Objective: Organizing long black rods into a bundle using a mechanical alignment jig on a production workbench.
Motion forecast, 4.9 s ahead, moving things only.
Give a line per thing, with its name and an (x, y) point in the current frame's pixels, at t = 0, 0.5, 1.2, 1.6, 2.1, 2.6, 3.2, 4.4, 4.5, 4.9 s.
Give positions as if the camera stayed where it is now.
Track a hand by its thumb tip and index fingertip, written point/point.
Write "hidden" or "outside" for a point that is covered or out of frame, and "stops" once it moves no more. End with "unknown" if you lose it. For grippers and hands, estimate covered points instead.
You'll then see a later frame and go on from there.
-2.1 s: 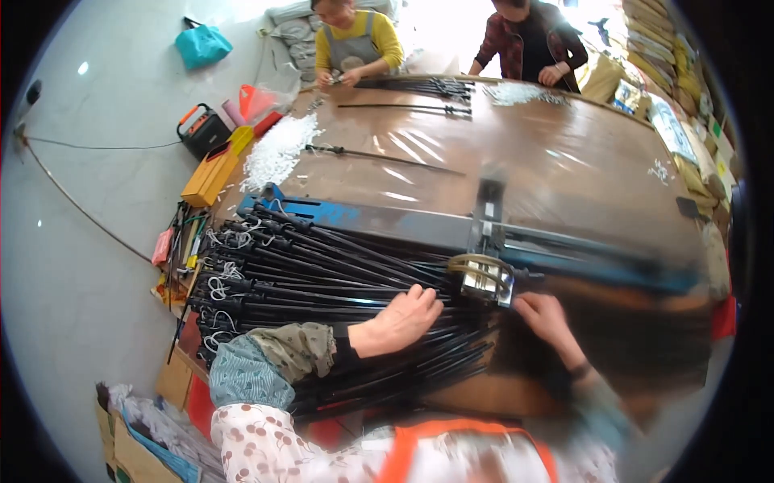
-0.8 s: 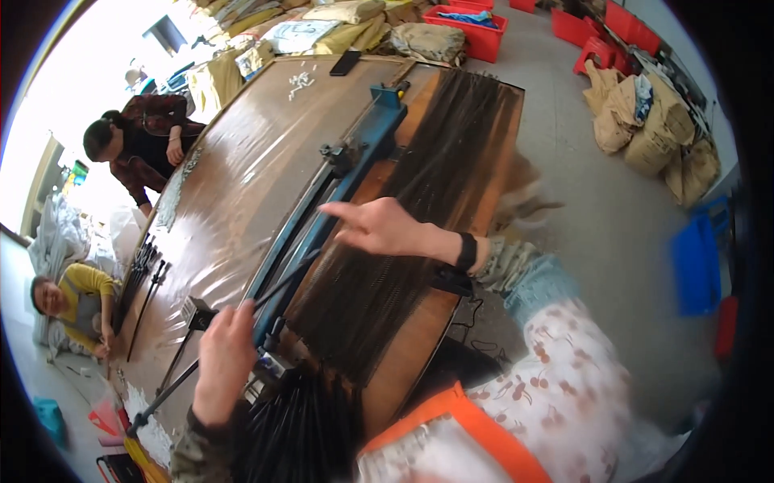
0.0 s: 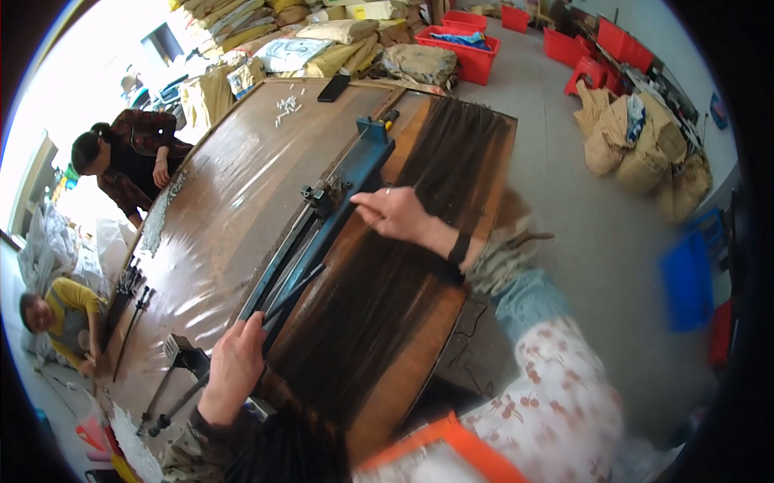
long black rod: (236, 344) (199, 387) (128, 458) outside (164, 478) (178, 467) (192, 428) (194, 410) (182, 412) (160, 400)
long coil spring: (369, 205) (293, 278) (154, 288) (121, 333) (119, 326) (229, 327) (279, 287) hidden hidden hidden
left hand: (255, 330)/(258, 313) (219, 374)/(218, 354) (126, 452)/(119, 447) outside/(145, 480) (160, 475)/(150, 468) (178, 452)/(171, 443) (211, 388)/(209, 394) (206, 385)/(202, 392) (197, 384)/(192, 390) (267, 454)/(259, 456)
right hand: (354, 218)/(344, 199) (297, 298)/(277, 274) (245, 302)/(238, 299) (195, 381)/(194, 377) (192, 384)/(191, 383) (265, 257)/(263, 263) (307, 214)/(305, 213) (287, 352)/(268, 341) (314, 370)/(285, 349) (313, 377)/(310, 372)

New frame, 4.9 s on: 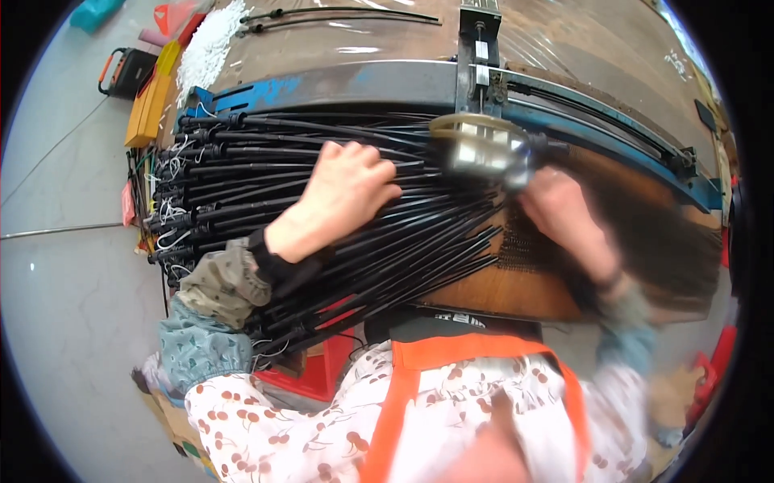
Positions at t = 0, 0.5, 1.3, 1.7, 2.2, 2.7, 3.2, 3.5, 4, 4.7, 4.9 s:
long black rod: hidden hidden (335, 205) (367, 154) (559, 90) (540, 78) (399, 61) (351, 55) (222, 21) (193, 113) (309, 55)
long coil spring: hidden hidden hidden hidden (676, 215) (655, 181) (608, 148) (593, 121) outside (495, 31) (580, 105)
left hand: (387, 181)/(377, 173) (381, 198)/(405, 169) (454, 228)/(471, 198) (499, 201)/(516, 193) (574, 112)/(600, 108) (568, 108)/(593, 103) (465, 81)/(502, 70) (417, 70)/(458, 55) (240, 15)/outside (253, 73)/(249, 67) (425, 63)/(414, 58)
right hand: (526, 197)/(533, 193) (508, 188)/(506, 182) (540, 224)/(539, 200) (548, 226)/(570, 181) (657, 197)/(673, 186) (646, 172)/(668, 159) (596, 152)/(608, 135) (591, 140)/(604, 115) (488, 52)/(486, 46) (599, 93)/(595, 93) (666, 145)/(664, 140)

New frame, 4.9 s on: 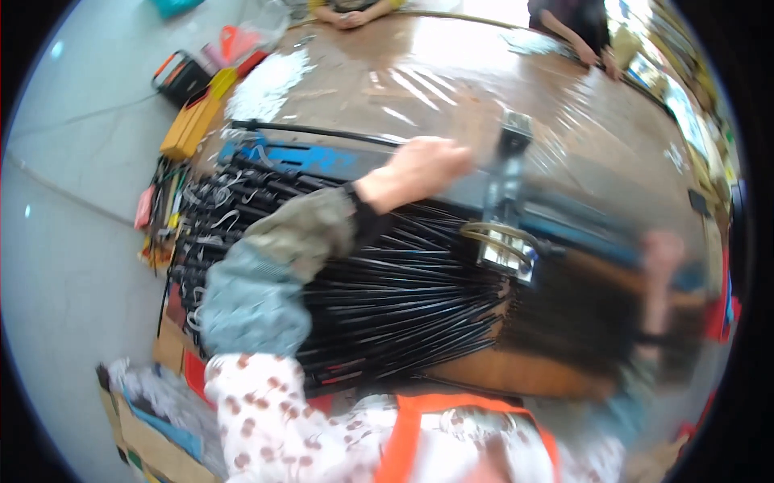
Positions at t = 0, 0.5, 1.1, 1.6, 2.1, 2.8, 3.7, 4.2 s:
long black rod: (369, 140) (377, 157) (383, 156) (367, 156) (368, 155) (369, 153) (387, 154) (415, 164)
left hand: (463, 171)/(455, 164) (475, 177)/(461, 175) (470, 177)/(457, 176) (473, 175)/(461, 168) (476, 173)/(465, 176) (476, 177)/(471, 179) (481, 179)/(475, 176) (473, 177)/(462, 175)
right hand: (652, 241)/(651, 237) (645, 236)/(648, 236) (600, 255)/(600, 244) (609, 216)/(608, 205) (610, 215)/(607, 206) (607, 213)/(605, 206) (597, 224)/(599, 206) (552, 266)/(553, 252)

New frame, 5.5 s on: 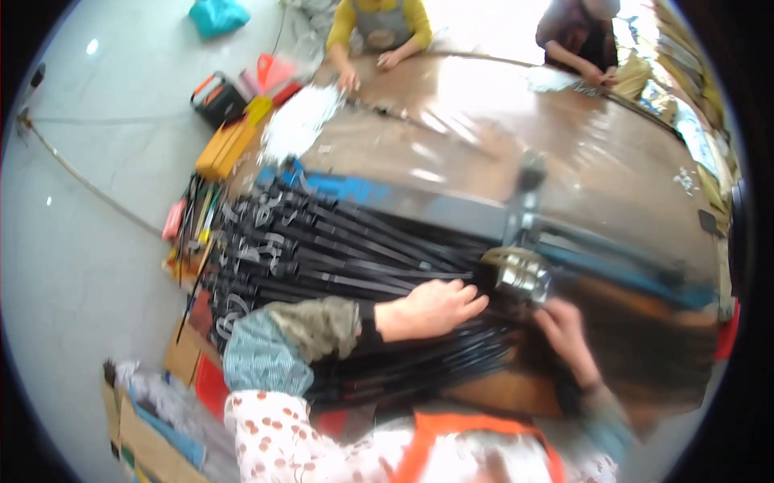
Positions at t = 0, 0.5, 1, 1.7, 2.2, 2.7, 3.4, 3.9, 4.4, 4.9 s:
long black rod: hidden (400, 276) (496, 192) (455, 194) (359, 102) (313, 168) (410, 173) (405, 193) (409, 191) (415, 169)
long coil spring: hidden hidden (644, 301) (605, 294) (584, 159) (526, 85) (595, 236) (585, 240) hidden hidden
left hand: (459, 316)/(482, 297) (489, 316)/(507, 298) (571, 237)/(590, 233) (534, 232)/(563, 236) (415, 115)/(424, 101) (346, 168)/(348, 152) (489, 198)/(483, 193) (485, 211)/(473, 208) (480, 200)/(472, 200) (483, 192)/(473, 187)
right hand: (539, 314)/(539, 316) (545, 325)/(554, 308) (637, 295)/(648, 281) (588, 285)/(600, 268) (606, 261)/(607, 254) (513, 202)/(515, 195) (661, 264)/(660, 261) (647, 265)/(647, 255) (572, 282)/(576, 264) (556, 304)/(572, 273)

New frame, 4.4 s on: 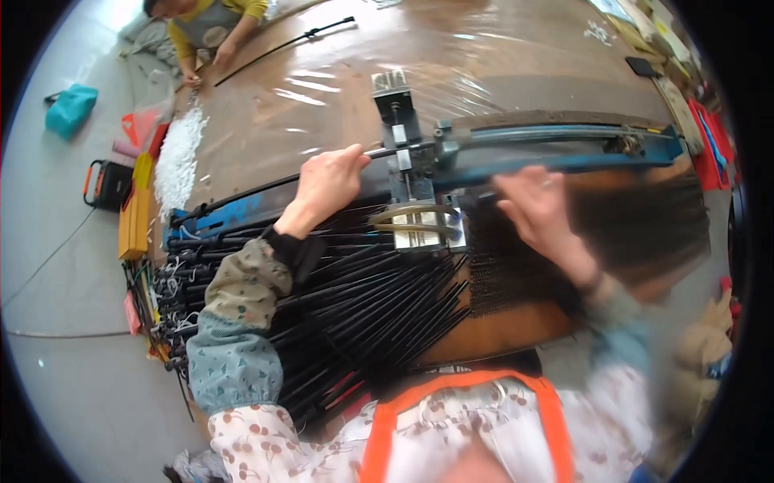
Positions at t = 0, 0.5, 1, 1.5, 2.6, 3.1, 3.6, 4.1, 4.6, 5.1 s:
long black rod: (302, 176) (298, 154) (301, 108) stops
long black rod: hidden hidden hidden hidden (442, 169) (507, 148) (510, 163) (501, 170) (421, 144) (376, 191)
long coil spring: hidden hidden hidden hidden (637, 239) (649, 204) (665, 225) (635, 204) (588, 167) (551, 208)
left hand: (362, 159)/(354, 162) (360, 149)/(347, 150) (362, 286)/(363, 277) (352, 286)/(363, 265) (466, 188)/(490, 173) (529, 161)/(546, 151) (530, 181)/(549, 166) (521, 182)/(547, 164) (428, 148)/(464, 130) (394, 200)/(431, 179)
right hand: (505, 202)/(502, 182) (499, 231)/(504, 189) (484, 241)/(488, 232) (478, 253)/(478, 247) (580, 206)/(597, 175) (645, 192)/(649, 187) (664, 204)/(673, 200) (631, 197)/(636, 185) (599, 201)/(599, 190) (530, 210)/(540, 189)

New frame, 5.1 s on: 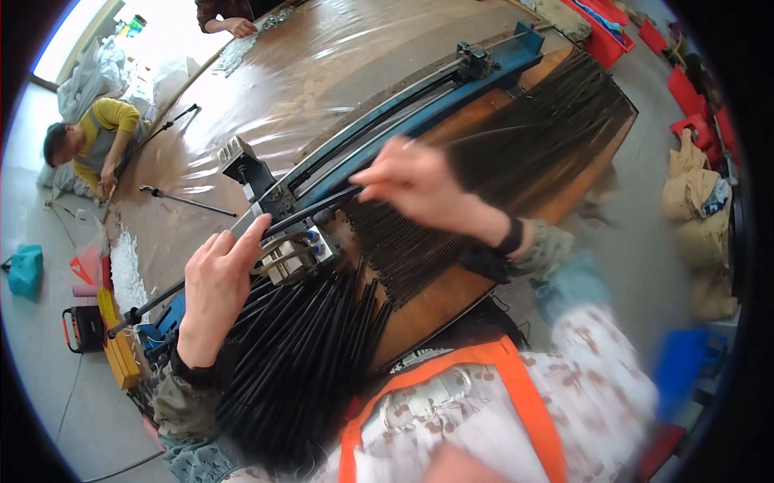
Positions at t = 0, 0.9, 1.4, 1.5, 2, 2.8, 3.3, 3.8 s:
long black rod: (230, 254) (125, 313) (143, 328) (146, 328) (188, 277) (206, 258) (215, 240) hidden
long coil spring: (381, 179) (252, 150) (192, 159) (211, 162) (374, 131) hidden hidden hidden
left hand: (251, 252)/(264, 221) (127, 305)/(119, 290) (149, 316)/(140, 301) (151, 314)/(143, 299) (241, 227)/(233, 234) (242, 223)/(236, 231) (239, 217)/(231, 222) (351, 339)/(339, 342)
right hand: (364, 193)/(355, 171) (240, 200)/(239, 195) (243, 214)/(244, 210) (263, 171)/(262, 167) (442, 77)/(441, 75) (375, 185)/(364, 177) (375, 225)/(366, 197) (384, 246)/(385, 238)

